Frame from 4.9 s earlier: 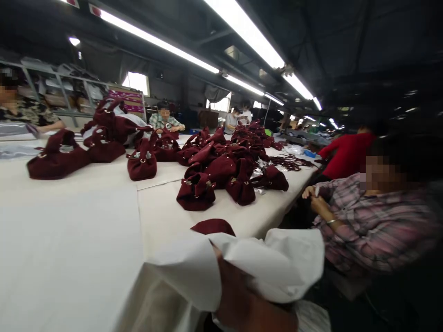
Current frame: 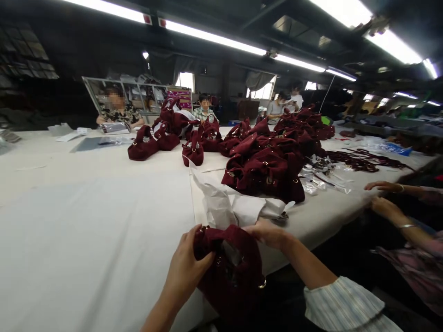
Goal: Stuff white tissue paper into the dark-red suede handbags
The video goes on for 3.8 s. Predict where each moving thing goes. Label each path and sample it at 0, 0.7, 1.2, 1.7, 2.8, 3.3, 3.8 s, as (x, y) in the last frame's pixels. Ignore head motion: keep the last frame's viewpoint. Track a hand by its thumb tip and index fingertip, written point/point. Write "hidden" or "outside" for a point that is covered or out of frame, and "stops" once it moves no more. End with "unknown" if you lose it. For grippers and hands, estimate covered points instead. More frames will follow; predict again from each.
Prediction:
dark-red suede handbag: (230, 272) (231, 278) (224, 281) (217, 284) (223, 270) (231, 246) (230, 230)
white tissue paper sheet: (232, 207) (215, 204) (220, 220) (226, 238) hidden hidden hidden
left hand: (212, 247)/(202, 225) (204, 239)/(203, 234) unknown
right hand: (239, 224)/(234, 220) (222, 231)/(219, 218) unknown

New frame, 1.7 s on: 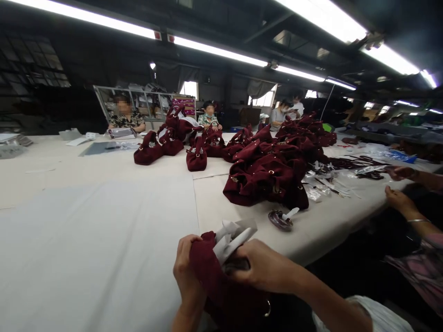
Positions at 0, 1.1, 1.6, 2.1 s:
dark-red suede handbag: (223, 288) (229, 273) (236, 250) (234, 235)
left hand: (200, 246)/(202, 242) (215, 255)/(219, 242) (222, 235)/(210, 237) (219, 228)/(213, 228)

